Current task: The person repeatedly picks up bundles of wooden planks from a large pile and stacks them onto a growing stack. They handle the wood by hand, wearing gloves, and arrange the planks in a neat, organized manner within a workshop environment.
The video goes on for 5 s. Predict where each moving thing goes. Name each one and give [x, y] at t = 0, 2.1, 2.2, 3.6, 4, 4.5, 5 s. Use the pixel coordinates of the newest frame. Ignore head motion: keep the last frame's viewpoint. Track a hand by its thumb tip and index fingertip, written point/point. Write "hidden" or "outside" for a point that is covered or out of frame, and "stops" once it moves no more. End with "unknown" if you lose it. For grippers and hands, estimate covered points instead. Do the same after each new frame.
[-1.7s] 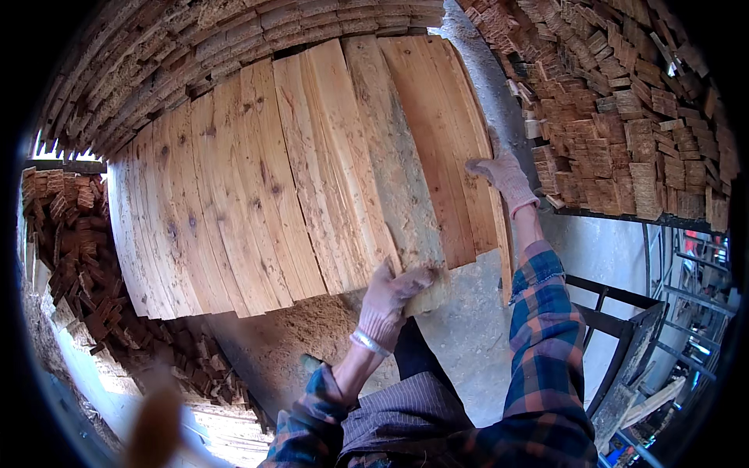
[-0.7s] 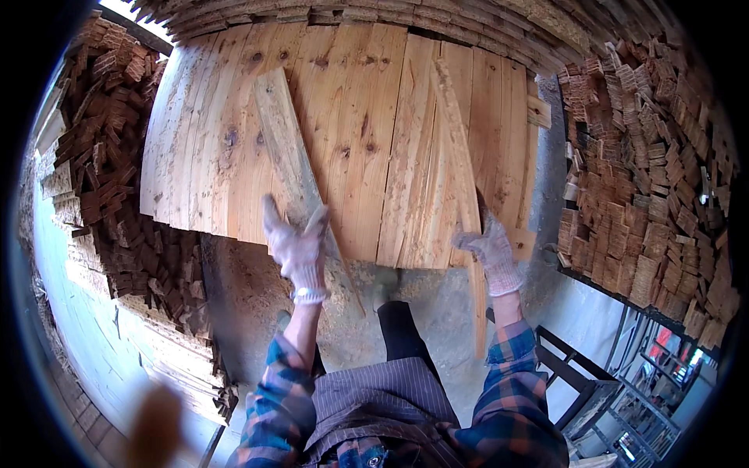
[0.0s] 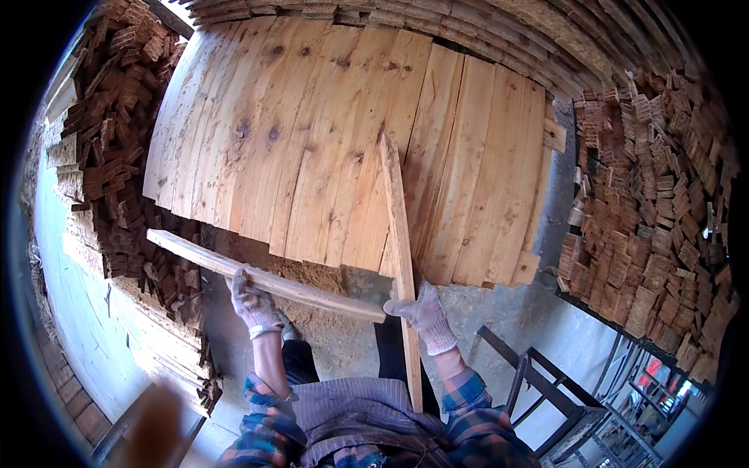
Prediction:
wide pale wooden plank: [263, 281] [321, 178] [321, 178] [321, 178] [313, 151] [190, 175] [189, 228]
narrow rough wooden plank: [403, 263] [437, 117] [439, 119] [266, 46] [271, 34] stops
left hand: [239, 273]/[232, 266] [352, 265]/[349, 266] [353, 267]/[349, 267] [252, 172]/[217, 170] [247, 163]/[218, 164] [249, 338]/[250, 335] [261, 396]/[267, 400]
right hand: [387, 307]/[402, 283] [435, 147]/[437, 103] [436, 146]/[437, 103] [247, 61]/[244, 39] [317, 198]/[300, 150] [213, 189]/[193, 166] [212, 206]/[193, 187]

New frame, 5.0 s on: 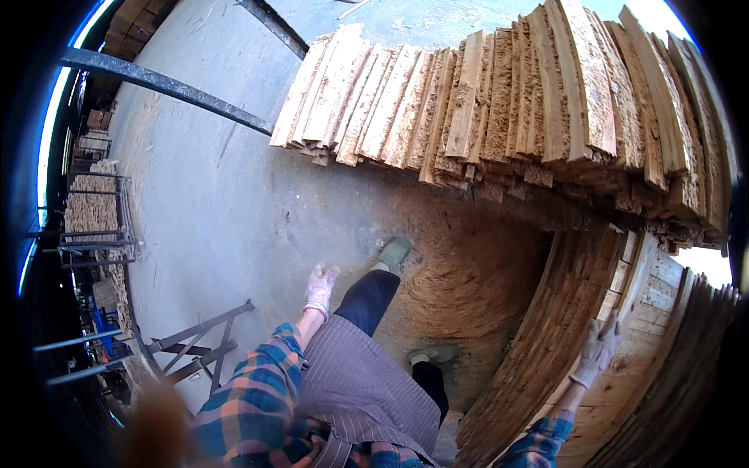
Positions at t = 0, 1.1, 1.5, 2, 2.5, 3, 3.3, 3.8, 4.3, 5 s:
small bundle of wooden planks: hidden [385, 119] [398, 122] [380, 141] [368, 269] [403, 299] [412, 303] [534, 463] [617, 380] [622, 371]
left hand: [335, 268]/[322, 263] [352, 159]/[347, 158] [385, 161]/[365, 150] [359, 178]/[358, 174] [355, 292]/[358, 291] [402, 287]/[401, 289] [388, 331]/[392, 293] outside/[528, 447] [590, 382]/[617, 371] [593, 375]/[619, 364]
right hand: [590, 324]/[610, 309] [398, 170]/[394, 172] [395, 175]/[394, 177] [369, 183]/[379, 184] [362, 310]/[386, 305] [419, 299]/[411, 297] [414, 324]/[415, 309] outside/[509, 465] outside outside

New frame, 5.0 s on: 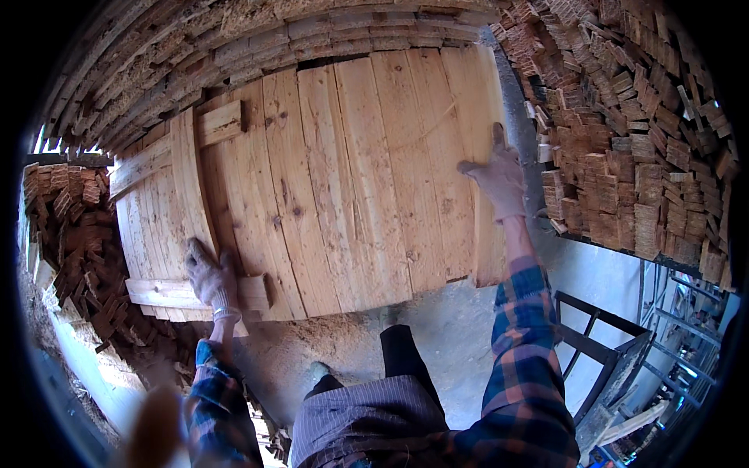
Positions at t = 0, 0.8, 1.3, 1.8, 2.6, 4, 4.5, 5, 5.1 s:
small bundle of wooden planks: [193, 211] [208, 206] [212, 206] [216, 208] [194, 200] [140, 243] [137, 231] hidden hidden
smooth wide wooden plank: [486, 158] [367, 103] [363, 78] [362, 87] [362, 87] [362, 87] hidden hidden hidden
smooth pale wooden plank: [475, 142] [459, 91] [424, 186] [395, 258] [398, 253] [401, 240] hidden hidden hidden
left hand: [219, 255]/[185, 243] [228, 254]/[191, 241] [229, 255]/[194, 241] [230, 248]/[196, 238] [192, 266]/[163, 248] [141, 265]/[122, 255] [287, 435]/[292, 439] [300, 460]/[309, 460] [295, 460]/[303, 458]
right hand: [471, 163]/[504, 127] [389, 132]/[345, 84] [392, 96]/[347, 61] [431, 273]/[392, 250] [415, 283]/[390, 227] [418, 272]/[392, 217] [338, 280]/[318, 257] [273, 427]/[261, 418] [269, 426]/[259, 416]

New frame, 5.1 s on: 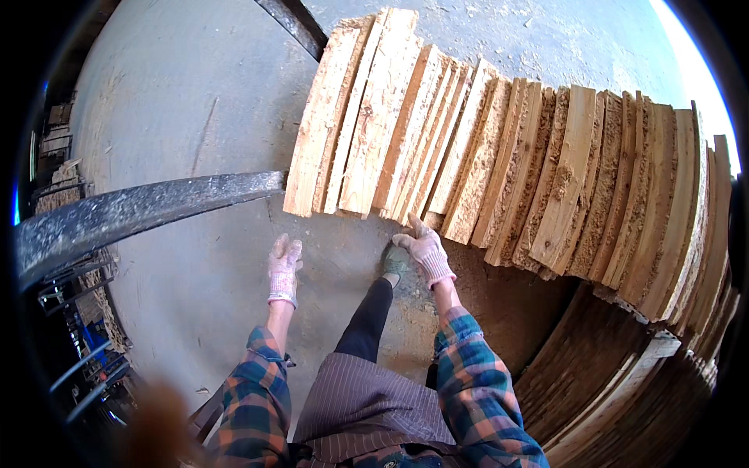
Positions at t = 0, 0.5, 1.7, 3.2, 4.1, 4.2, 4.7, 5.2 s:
small bundle of wooden planks: [659, 322] [659, 322] [659, 322] [659, 322] [659, 322] [659, 322] [659, 322] [654, 336]
bundle of pale wooden planks: [424, 135] [407, 144] [422, 165] [475, 353] [604, 431] [610, 421] [610, 402] [617, 417]
left hand: [302, 248]/[288, 241] [367, 221]/[366, 220] [374, 226]/[383, 226] [427, 341]/[422, 346] [574, 449]/[594, 422] [599, 437]/[613, 413] [617, 377]/[623, 364] [647, 354]/[666, 338]
right hand: [401, 242]/[415, 219] [412, 230]/[400, 233] [405, 240]/[435, 224] [442, 347]/[430, 344] [572, 444]/[579, 436] [587, 434]/[593, 426] [585, 425]/[585, 421] [570, 433]/[570, 430]

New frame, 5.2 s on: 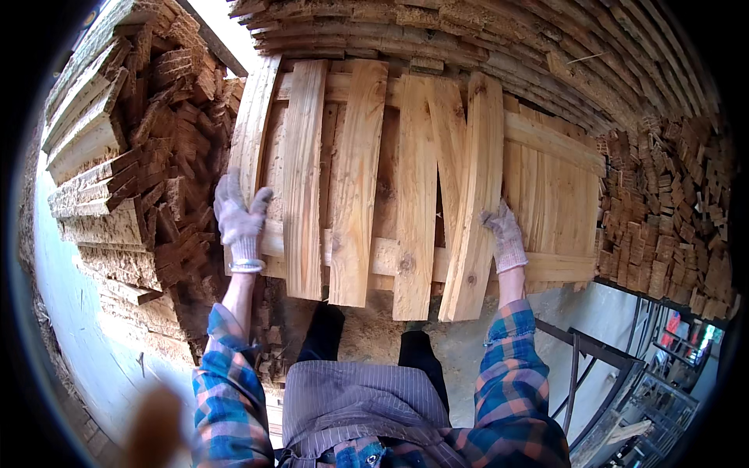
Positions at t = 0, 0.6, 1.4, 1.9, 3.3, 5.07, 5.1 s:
small bundle of wooden planks: [248, 152] [244, 157] [238, 163] stops
bundle of pale wooden planks: [392, 193] [354, 181] [346, 175] [373, 166] hidden [335, 175] [335, 175]
bundle of rough brown planks: hidden hidden hidden [103, 205] [103, 240] [396, 207] [415, 208]
left hand: [256, 193]/[216, 169] [242, 182]/[213, 175] [253, 188]/[218, 177] [253, 188]/[216, 177] [122, 281]/[119, 273] [409, 274]/[401, 259] [439, 259]/[429, 248]
right hand: [481, 209]/[482, 194] [428, 202]/[436, 183] [430, 193]/[440, 172] [460, 204]/[472, 174] [114, 260]/[84, 204] [467, 243]/[452, 214] [486, 233]/[476, 208]

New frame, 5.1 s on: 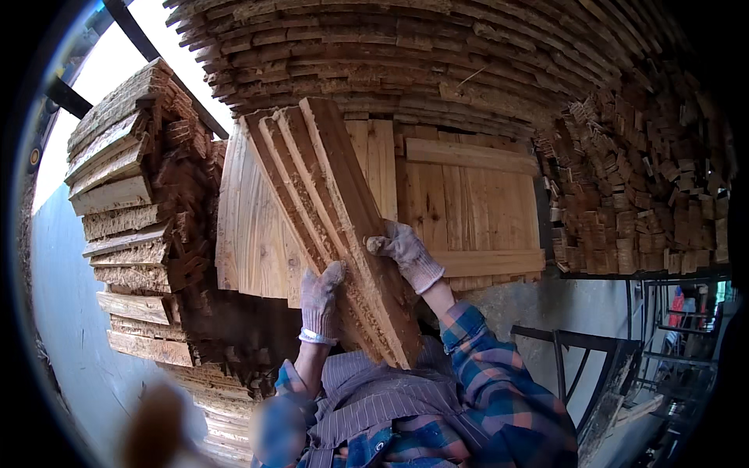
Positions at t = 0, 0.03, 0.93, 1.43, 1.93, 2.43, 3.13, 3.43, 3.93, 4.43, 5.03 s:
bundle of rough brown planks: [339, 228] [358, 228] [438, 215] [437, 224] [441, 203] hidden hidden hidden hidden hidden [302, 228]
bundle of sawdust-covered planks: [111, 123] [111, 123] [111, 123] [111, 123] [111, 123] [111, 123] [117, 126] [101, 156] [112, 190] [112, 202] [144, 242]
left hand: [337, 264]/[336, 259] [360, 255]/[359, 252] [398, 237]/[377, 215] [400, 236]/[377, 214] [366, 234]/[346, 215] [105, 204]/[102, 209] [129, 148]/[99, 167] [92, 188]/[93, 206] [116, 235]/[108, 246] [100, 250]/[95, 247] [139, 299]/[140, 281]
right hand: [379, 242]/[368, 224] [401, 236]/[393, 219] [465, 214]/[467, 209] [496, 217]/[503, 200] [406, 216]/[405, 183] [171, 74]/[181, 72] [174, 60]/[176, 52] [100, 137]/[120, 104] [111, 222]/[120, 189] [136, 216]/[143, 203] [166, 267]/[173, 273]

